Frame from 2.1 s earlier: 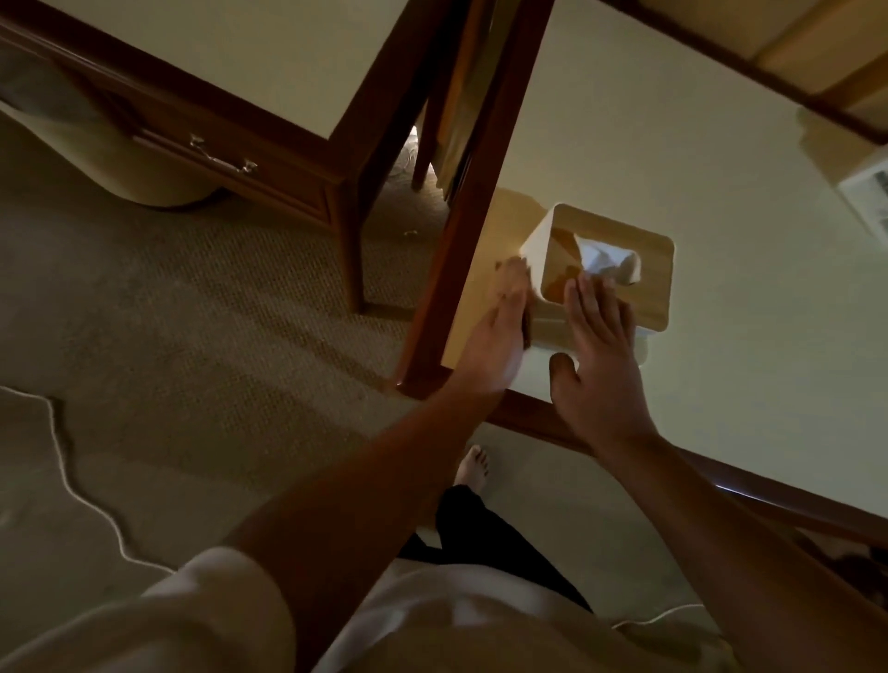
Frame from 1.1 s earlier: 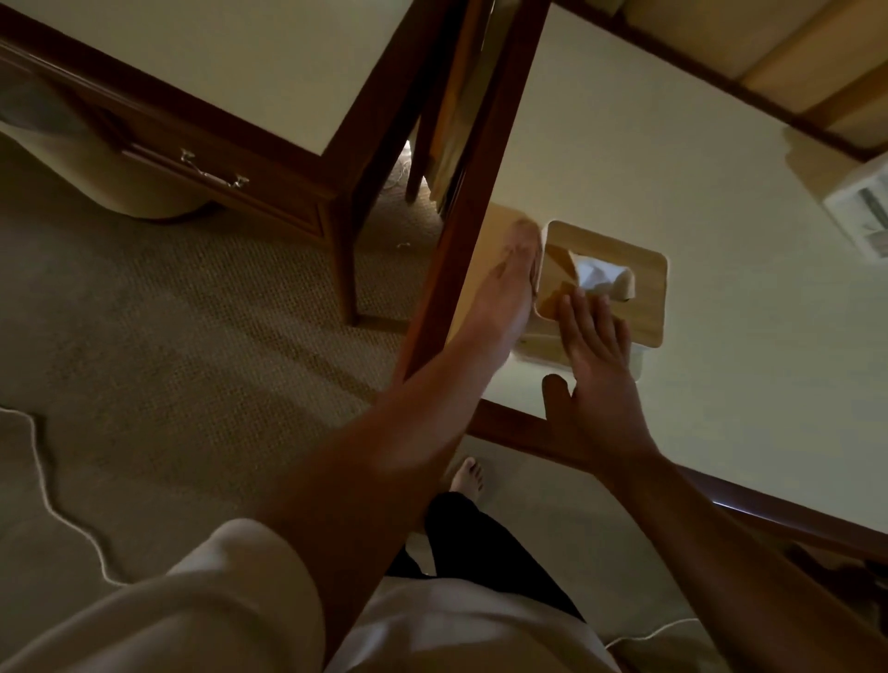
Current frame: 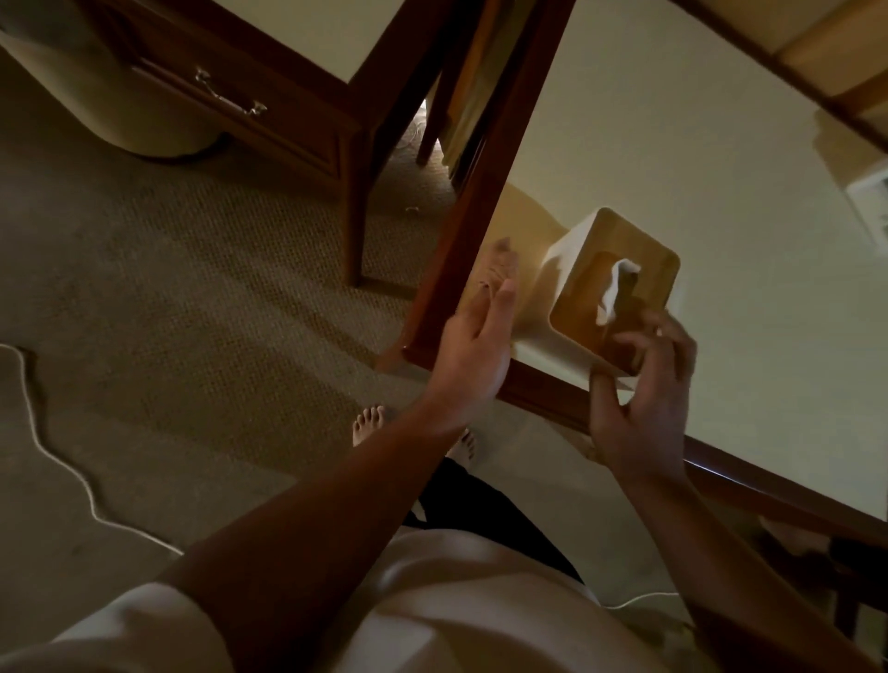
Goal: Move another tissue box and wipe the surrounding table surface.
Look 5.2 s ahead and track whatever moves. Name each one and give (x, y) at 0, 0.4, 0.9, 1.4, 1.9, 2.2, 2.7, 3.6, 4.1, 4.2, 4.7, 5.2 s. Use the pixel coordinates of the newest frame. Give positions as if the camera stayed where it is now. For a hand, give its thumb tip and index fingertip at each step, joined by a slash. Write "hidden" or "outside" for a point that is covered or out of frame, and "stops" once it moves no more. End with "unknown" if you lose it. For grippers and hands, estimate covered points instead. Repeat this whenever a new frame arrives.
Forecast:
white tissue box with wooden lid: (604, 294) (603, 288) (600, 284) (599, 284) (600, 282) (593, 283) (594, 283) (569, 300) (580, 300) (586, 301) (602, 307) (607, 300)
small brown cloth: (495, 275) (526, 277) (540, 226) (547, 204) (550, 204) (524, 228) (538, 199) (447, 290) (491, 301) (497, 304) (519, 261) (520, 274)
left hand: (526, 282)/(536, 294) (567, 278)/(554, 263) (558, 207)/(577, 240) (556, 196)/(585, 233) (564, 209)/(576, 231) (542, 228)/(557, 248) (552, 202)/(568, 227) (457, 292)/(449, 270) (493, 334)/(509, 308) (507, 342)/(517, 308) (533, 291)/(545, 292) (534, 293)/(558, 305)
right hand: (602, 362)/(618, 337) (578, 328)/(651, 294) (571, 325)/(640, 286) (573, 325)/(637, 284) (574, 327)/(636, 283) (571, 327)/(633, 285) (570, 327)/(630, 280) (547, 345)/(632, 248) (565, 294)/(594, 243) (560, 287)/(591, 244) (564, 294)/(589, 252) (567, 291)/(592, 249)

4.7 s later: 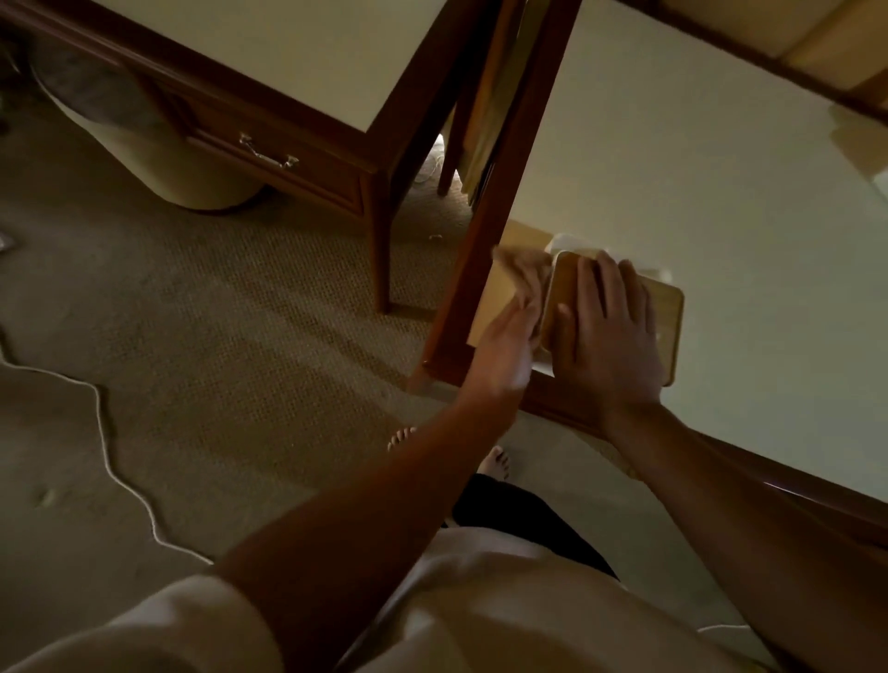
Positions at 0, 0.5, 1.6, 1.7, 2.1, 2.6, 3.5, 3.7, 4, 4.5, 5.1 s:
white tissue box with wooden lid: (608, 312) (612, 307) (607, 322) (607, 322) (610, 324) (624, 330) (618, 329) (618, 325) (642, 295) (669, 281) (663, 281)
small brown cloth: (524, 275) (526, 287) (452, 267) (474, 280) (498, 310) (542, 275) (563, 237) (523, 335) (565, 344) (665, 364) (784, 402)
left hand: (538, 301)/(553, 302) (540, 304)/(565, 314) (479, 287)/(480, 272) (495, 307)/(489, 277) (511, 326)/(522, 321) (563, 277)/(565, 309) (595, 227)/(584, 275) (535, 282)/(548, 298) (585, 310)/(579, 324) (691, 336)/(697, 331) (799, 397)/(780, 383)
right hand: (569, 302)/(591, 262) (572, 300)/(595, 259) (573, 306)/(596, 286) (571, 312)/(622, 277) (553, 319)/(609, 290) (584, 327)/(611, 284) (579, 330)/(608, 283) (584, 328)/(604, 274) (626, 352)/(623, 273) (682, 346)/(691, 268) (815, 403)/(823, 393)

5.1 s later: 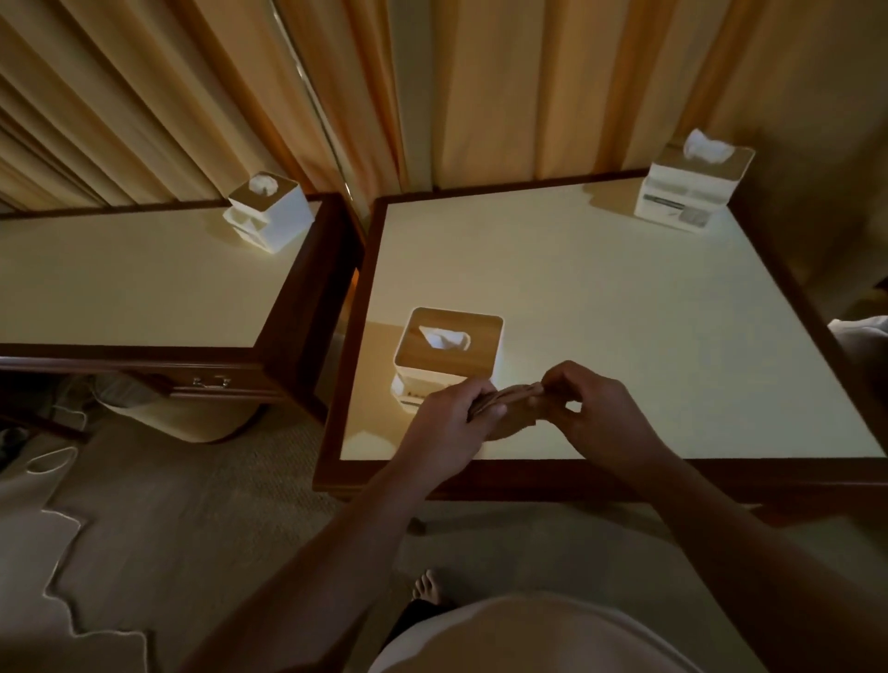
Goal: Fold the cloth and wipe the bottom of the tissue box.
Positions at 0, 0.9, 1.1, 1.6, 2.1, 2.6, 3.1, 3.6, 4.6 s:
small brown cloth: (511, 409) (580, 405) (567, 405) (562, 390) (554, 430) (557, 422) (570, 418) (572, 435) (577, 428)
left hand: (505, 402)/(501, 397) (574, 380)/(570, 383) (571, 383)/(558, 385) (543, 382)/(540, 378) (529, 460)/(533, 450) (527, 418)/(530, 404) (553, 452)/(553, 443) (559, 508)/(562, 466) (567, 408)/(566, 407)
right hand: (535, 400)/(542, 391) (594, 355)/(582, 357) (576, 370)/(584, 368) (602, 374)/(578, 360) (595, 479)/(581, 463) (585, 409)/(582, 396) (578, 452)/(569, 449) (582, 496)/(572, 474) (587, 419)/(584, 417)

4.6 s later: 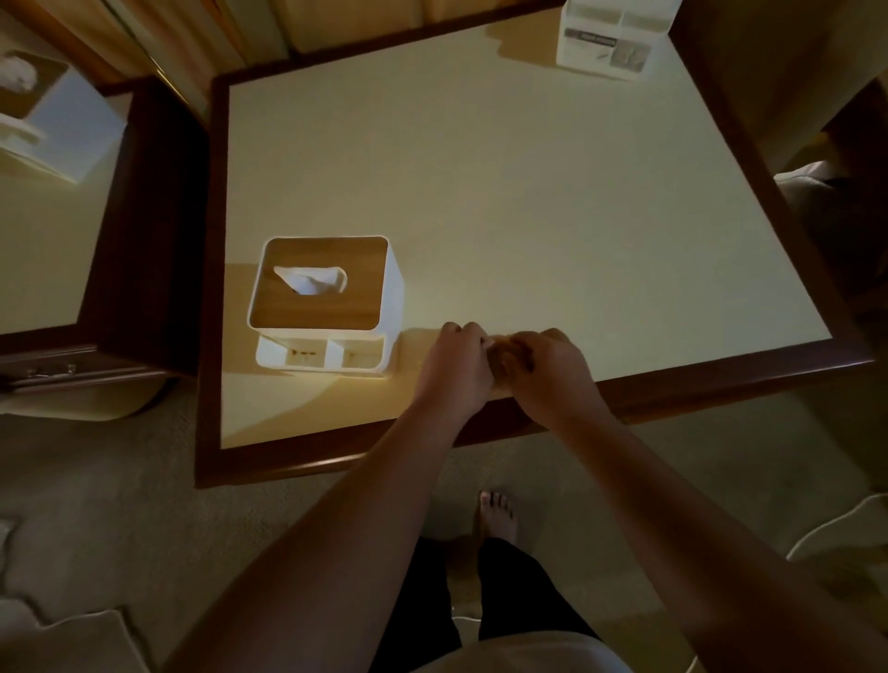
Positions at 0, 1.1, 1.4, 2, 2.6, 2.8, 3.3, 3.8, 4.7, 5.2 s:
white tissue box with wooden lid: (325, 301) (325, 301) (327, 297) (345, 305) (341, 303) (342, 304) (337, 310) (337, 315) stops
small brown cloth: (501, 361) (273, 416) (246, 351) (307, 354) (294, 357) (280, 354) (302, 365) (276, 368) (264, 366) (270, 382)
left hand: (485, 340)/(486, 337) (270, 408)/(277, 413) (235, 363)/(254, 330) (318, 409)/(301, 374) (289, 372)/(311, 352) (270, 371)/(279, 358) (300, 407)/(329, 365) (269, 391)/(269, 367) (252, 378)/(271, 354) (251, 412)/(258, 367)
right hand: (510, 349)/(508, 345) (281, 402)/(268, 388) (282, 322)/(273, 310) (268, 304)/(266, 276) (270, 299)/(267, 275) (271, 297)/(264, 273) (270, 292)/(259, 272) (267, 300)/(259, 280) stops

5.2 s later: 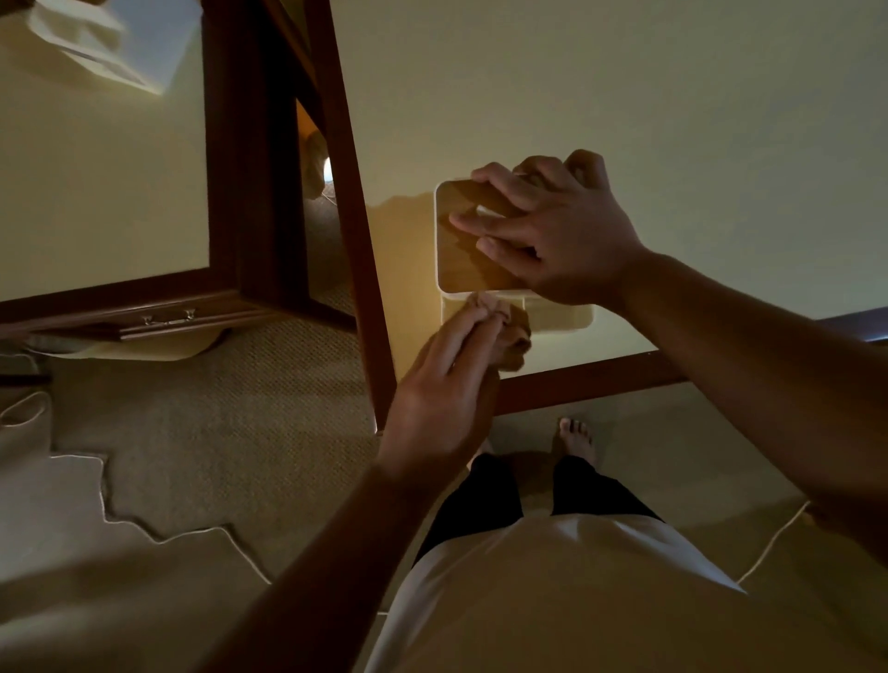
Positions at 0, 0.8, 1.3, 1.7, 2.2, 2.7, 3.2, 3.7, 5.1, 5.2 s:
white tissue box with wooden lid: (513, 253) (510, 251) (509, 253) (510, 252) (509, 255) (509, 255) (509, 254) (510, 252) (497, 262) (497, 262)
small brown cloth: (502, 332) (510, 313) (448, 323) (483, 321) (495, 308) (508, 316) (480, 311) (511, 309) (565, 327) (559, 325)
left hand: (482, 365)/(487, 316) (493, 309)/(499, 325) (413, 325)/(447, 325) (491, 339)/(469, 315) (519, 362)/(509, 338) (519, 344)/(525, 325) (462, 329)/(468, 317) (505, 310)/(506, 333) (545, 314)/(543, 331) (550, 332)/(553, 336)

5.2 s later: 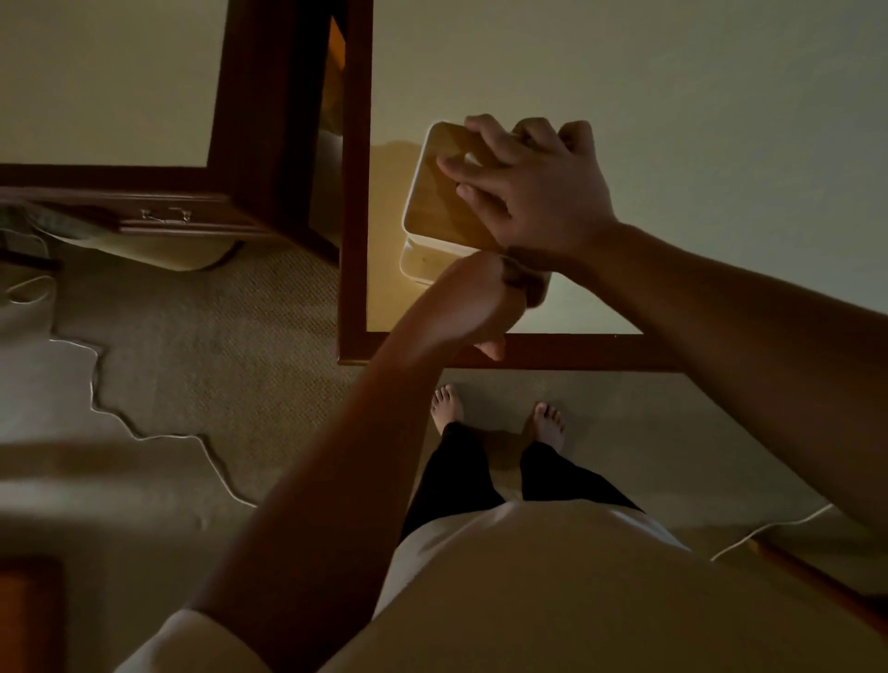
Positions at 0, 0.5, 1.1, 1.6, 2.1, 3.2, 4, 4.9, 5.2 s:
small brown cloth: (529, 284) (437, 322) (513, 281) (533, 285) (511, 283) (525, 284) (530, 283) (467, 270) (458, 269)
left hand: (518, 289)/(522, 295) (398, 318)/(415, 318) (543, 330)/(515, 303) (539, 311)/(523, 309) (563, 330)/(528, 295) (528, 322)/(533, 282) (531, 303)/(534, 283) (460, 254)/(452, 285) (446, 267)/(450, 290)

